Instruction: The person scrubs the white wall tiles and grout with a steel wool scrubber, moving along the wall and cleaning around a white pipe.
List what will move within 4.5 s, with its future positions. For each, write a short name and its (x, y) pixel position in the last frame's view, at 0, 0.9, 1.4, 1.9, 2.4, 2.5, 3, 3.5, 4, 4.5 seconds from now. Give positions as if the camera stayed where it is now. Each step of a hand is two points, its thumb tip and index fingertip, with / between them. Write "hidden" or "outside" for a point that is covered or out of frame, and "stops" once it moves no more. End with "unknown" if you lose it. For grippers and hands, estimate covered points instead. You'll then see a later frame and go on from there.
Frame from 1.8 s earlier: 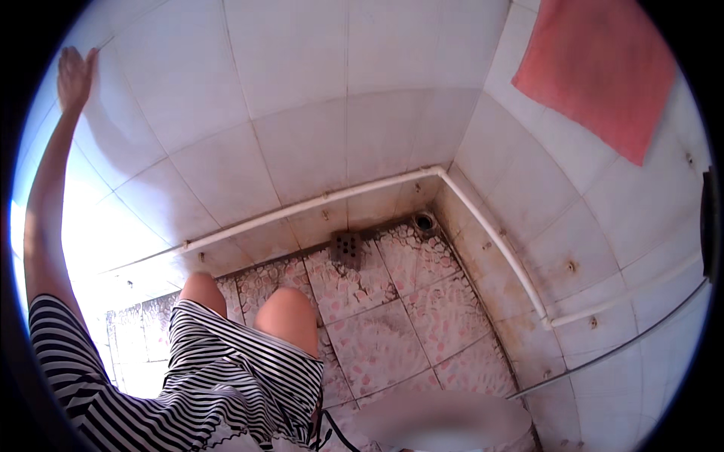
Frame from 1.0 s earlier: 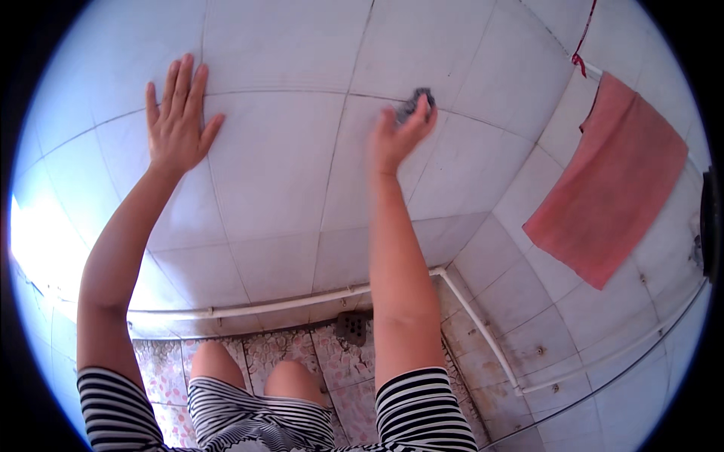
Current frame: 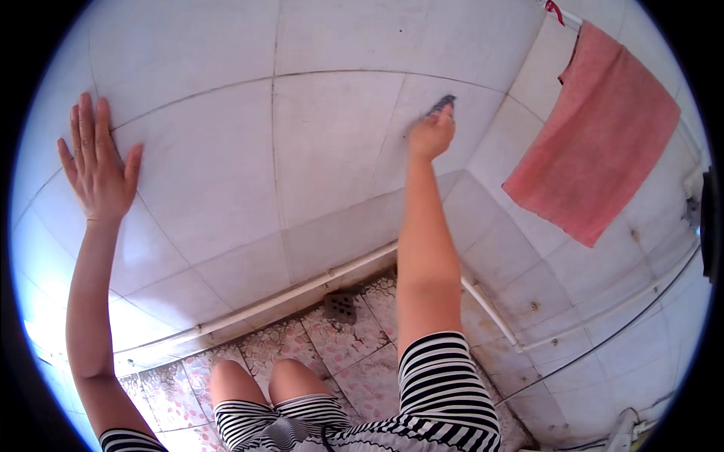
gray steel wool scrubber: (442, 105) (422, 150) (390, 176) (426, 111) (422, 97) (275, 140) (299, 197) (280, 212) (265, 236) (323, 193)
right hand: (426, 113)/(439, 98) (421, 148)/(431, 137) (384, 180)/(397, 167) (390, 123)/(393, 112) (392, 111)/(396, 96) (292, 155)/(287, 137) (302, 211)/(302, 195) (291, 223)/(298, 206) (279, 239)/(275, 228) (347, 198)/(346, 185)

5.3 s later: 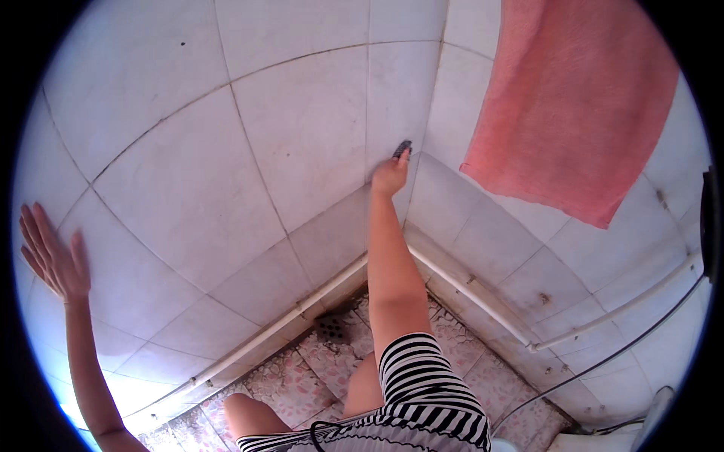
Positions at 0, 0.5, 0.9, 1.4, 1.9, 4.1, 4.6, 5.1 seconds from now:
gray steel wool scrubber: (403, 149) (399, 139) (411, 124) (302, 94) (263, 158) (320, 41) outside outside
right hand: (390, 147)/(399, 133) (389, 135)/(399, 123) (408, 125)/(415, 116) (294, 117)/(294, 110) (280, 159)/(275, 152) (302, 52)/(305, 36) outside/(298, 1) outside

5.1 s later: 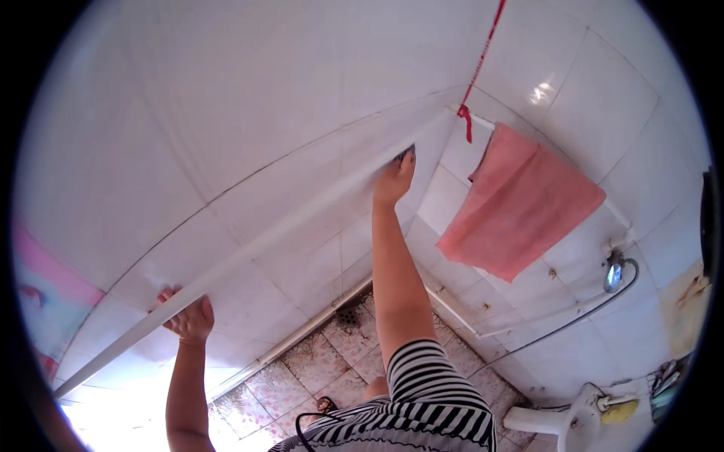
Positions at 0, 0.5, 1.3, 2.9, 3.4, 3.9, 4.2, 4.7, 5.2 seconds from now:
gray steel wool scrubber: (405, 154) (414, 132) (431, 94) (432, 19) outside (129, 170) (387, 20) (268, 267) (284, 308)
left hand: (200, 299)/(171, 288) (187, 309)/(161, 307) (216, 358)/(192, 334) (239, 451)/outside (244, 451)/(241, 451) (248, 437)/(240, 436) outside (313, 437)/(311, 437) (361, 440)/(359, 440)
right hand: (380, 154)/(384, 143) (416, 123)/(418, 121) (426, 105)/(432, 91) (421, 21)/(426, 16) outside (149, 165)/(130, 148) (379, 21)/(387, 16) (277, 265)/(268, 274) (288, 305)/(287, 306)

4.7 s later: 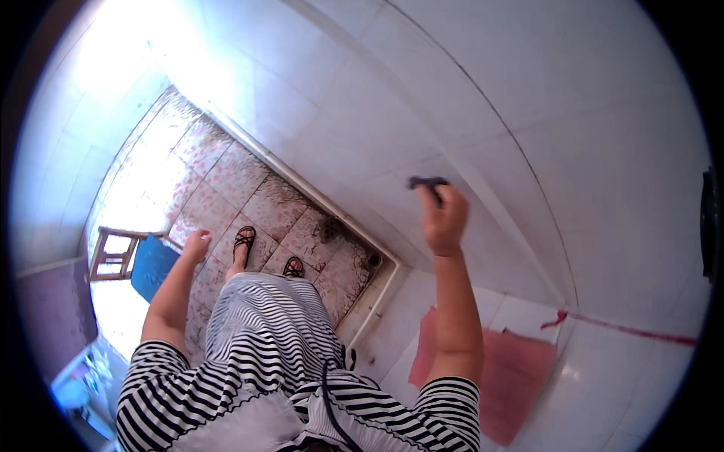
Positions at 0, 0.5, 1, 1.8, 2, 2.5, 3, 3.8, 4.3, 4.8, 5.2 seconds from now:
gray steel wool scrubber: (428, 184) (349, 182) (271, 134) (315, 187) (252, 124) (248, 114) (269, 119) (349, 191) (344, 174) (337, 178) (320, 168)
left hand: (209, 234)/(206, 231) (214, 279)/(212, 278) (229, 238)/(229, 235) (232, 176)/(232, 171) (232, 175)/(233, 171) (222, 175)/(223, 172) (230, 174)/(230, 170) (230, 172)/(231, 169) (243, 172)/(245, 169) (270, 177)/(272, 174) (280, 179)/(281, 175)
right hand: (430, 192)/(423, 186) (354, 186)/(352, 184) (277, 138)/(278, 137) (317, 186)/(315, 183) (253, 128)/(257, 126) (252, 118)/(252, 117) (277, 126)/(270, 122) (351, 196)/(344, 189) (333, 179)/(330, 176) (341, 181)/(341, 179) (321, 172)/(319, 169)

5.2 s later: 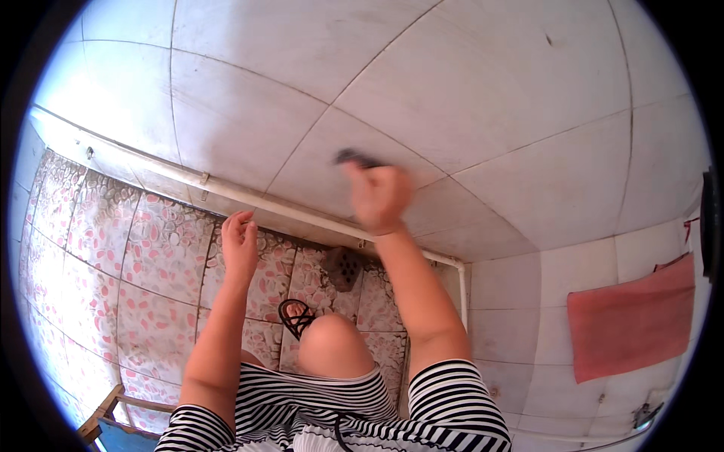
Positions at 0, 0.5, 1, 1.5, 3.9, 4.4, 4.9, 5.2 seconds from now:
gray steel wool scrubber: (354, 158) (339, 195) (413, 188) (457, 185) (362, 224) (424, 229) (441, 212) (487, 230)
left hand: (251, 222)/(249, 212) (241, 222)/(238, 214) (260, 217)/(239, 200) (389, 175)/(380, 138) unknown
right hand: (355, 167)/(355, 161) (347, 203)/(338, 197) (411, 199)/(423, 196) (448, 195)/(450, 194) (359, 231)/(364, 226) (414, 229)/(420, 229) (427, 216)/(433, 215) (472, 222)/(474, 221)

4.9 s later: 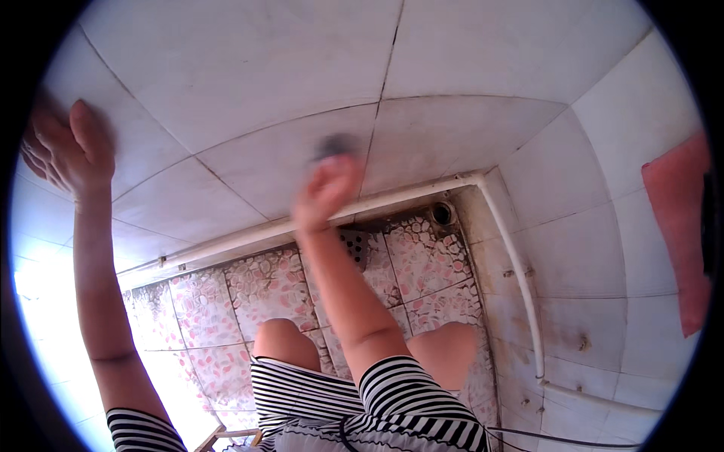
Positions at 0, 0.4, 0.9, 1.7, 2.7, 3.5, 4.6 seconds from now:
gray steel wool scrubber: (336, 148) (422, 123) (462, 130) (503, 100) (445, 169) (366, 191) (430, 170)
right hand: (319, 167)/(326, 160) (384, 130)/(388, 126) (444, 137)/(446, 132) (481, 106)/(488, 105) (431, 172)/(435, 174) (368, 192)/(374, 192) (433, 171)/(437, 172)

